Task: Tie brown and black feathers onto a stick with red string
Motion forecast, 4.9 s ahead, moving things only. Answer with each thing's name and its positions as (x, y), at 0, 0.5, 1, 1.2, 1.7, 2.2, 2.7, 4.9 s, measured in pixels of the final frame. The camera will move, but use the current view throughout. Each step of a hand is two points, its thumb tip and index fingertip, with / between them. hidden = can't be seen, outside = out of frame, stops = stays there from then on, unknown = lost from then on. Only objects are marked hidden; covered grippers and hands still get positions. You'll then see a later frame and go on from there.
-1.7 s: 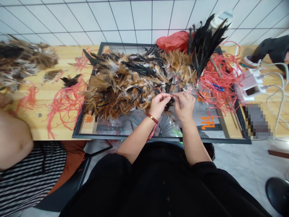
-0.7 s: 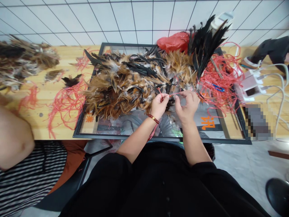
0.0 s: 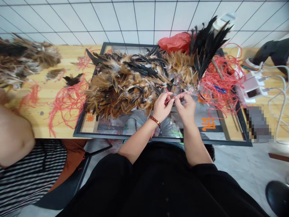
length of red string: (169, 98) (171, 98) (168, 101) (165, 102) (162, 116) (171, 120) (176, 141) (254, 147)
right hand: (177, 98)/(176, 100) (178, 99)/(176, 100) (179, 98)/(179, 100) (181, 96)/(179, 98) (163, 108)/(168, 113) (173, 127)/(172, 132) (173, 116)/(170, 118) unknown

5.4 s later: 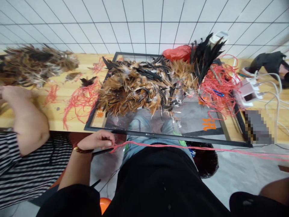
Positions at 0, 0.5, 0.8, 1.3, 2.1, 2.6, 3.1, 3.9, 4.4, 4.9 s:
length of red string: (203, 149) (182, 121) (171, 138) (177, 129) (187, 120) (197, 121) (193, 122) (183, 130) (165, 140) (162, 144)
left hand: (114, 146)/(112, 147) (157, 132)/(158, 135) (164, 139)/(165, 141) (163, 128)/(163, 131) (153, 129)/(152, 133) (121, 125)/(119, 128) (115, 132)/(113, 133) (153, 142)/(152, 151) (117, 161)/(111, 171) unknown

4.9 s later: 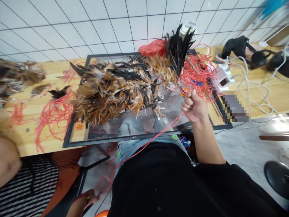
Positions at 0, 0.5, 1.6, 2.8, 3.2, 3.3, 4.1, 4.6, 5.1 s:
length of red string: (147, 145) (165, 119) (159, 121) (163, 120) (164, 124) (164, 123) (153, 129) (157, 125) (158, 124)
thin wooden stick: (193, 67) (193, 67) (193, 67) (191, 63) (206, 43) (220, 37) (160, 101) stops
right hand: (195, 86)/(190, 96) (176, 90)/(173, 102) (164, 109)/(163, 116) (192, 70)/(194, 70) (201, 62)/(203, 63) (209, 56)/(209, 57) (163, 111)/(163, 112) (166, 77)/(167, 75) (198, 70)/(201, 69)

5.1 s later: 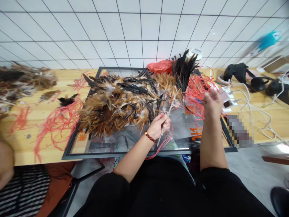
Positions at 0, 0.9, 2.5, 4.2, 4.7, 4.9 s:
length of red string: (164, 143) (165, 144) (158, 144) (157, 147) stops
thin wooden stick: (166, 121) (167, 120) (180, 128) (164, 130) stops
small bunch of black and brown feathers: hidden hidden (182, 86) (151, 88) (148, 87) (148, 86)
left hand: (169, 116)/(164, 119) (169, 116)/(163, 120) (164, 112)/(162, 115) (163, 112)/(161, 114) (161, 111)/(159, 113) (160, 111)/(159, 112)
right hand: (204, 94)/(207, 92) (192, 96)/(192, 96) (170, 102)/(174, 102) unknown

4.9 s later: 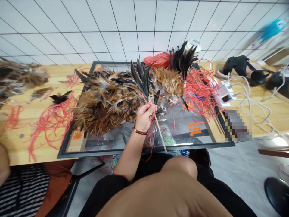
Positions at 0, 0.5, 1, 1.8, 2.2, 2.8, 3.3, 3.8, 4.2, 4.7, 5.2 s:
length of red string: (152, 142) (149, 140) (151, 142) (159, 132) (165, 134) (163, 135) (163, 134) (162, 131) (163, 133) (165, 139) (170, 140)
thin wooden stick: (159, 126) (154, 125) (155, 130) (176, 124) (186, 108) (165, 120) (156, 103) (133, 95) (134, 96) (149, 104) (162, 112)
small bunch of black and brown feathers: (142, 80) (137, 80) (153, 80) (185, 74) (229, 72) (165, 68) (126, 59) (68, 73) (62, 75) (102, 64) (135, 56)
left hand: (156, 105)/(155, 107) (152, 104)/(151, 106) (159, 110)/(159, 113) (169, 96)/(165, 100) (175, 93)/(172, 96) (175, 93)/(174, 97) (150, 82)/(150, 85) (108, 76)/(115, 77) (104, 79)/(112, 80) (133, 80)/(140, 86) (159, 88)/(159, 93)

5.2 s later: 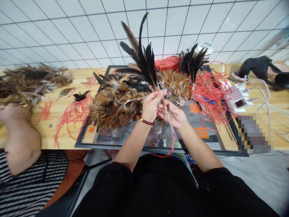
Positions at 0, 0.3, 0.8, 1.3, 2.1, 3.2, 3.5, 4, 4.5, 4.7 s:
length of red string: (173, 142) (174, 144) (178, 147) (180, 145) (183, 142) (180, 144) (180, 144) (180, 144) (182, 138) (185, 136)
thin wooden stick: (167, 113) (168, 111) (161, 121) (158, 111) (163, 124) (165, 129) (168, 131) (169, 128) (163, 126) (164, 126)
small bunch of black and brown feathers: (144, 61) (145, 67) (157, 72) (137, 72) (179, 86) (172, 89) (170, 90) (171, 88) (162, 88) (162, 87)
left hand: (165, 90)/(165, 95) (165, 88)/(165, 95) (165, 98)/(164, 103) (152, 90)/(156, 96) (176, 107)/(175, 112) (172, 107)/(175, 111) (173, 110)/(175, 111) (173, 107)/(175, 112) (166, 103)/(167, 108) (165, 101)/(165, 109)
right hand: (168, 106)/(161, 103) (170, 100)/(162, 108) (164, 111)/(164, 113) (178, 96)/(179, 102) (175, 102)/(180, 107) (172, 102)/(177, 105) (171, 103)/(176, 105) (172, 103)/(176, 106) (184, 97)/(185, 96) (193, 94)/(196, 97)

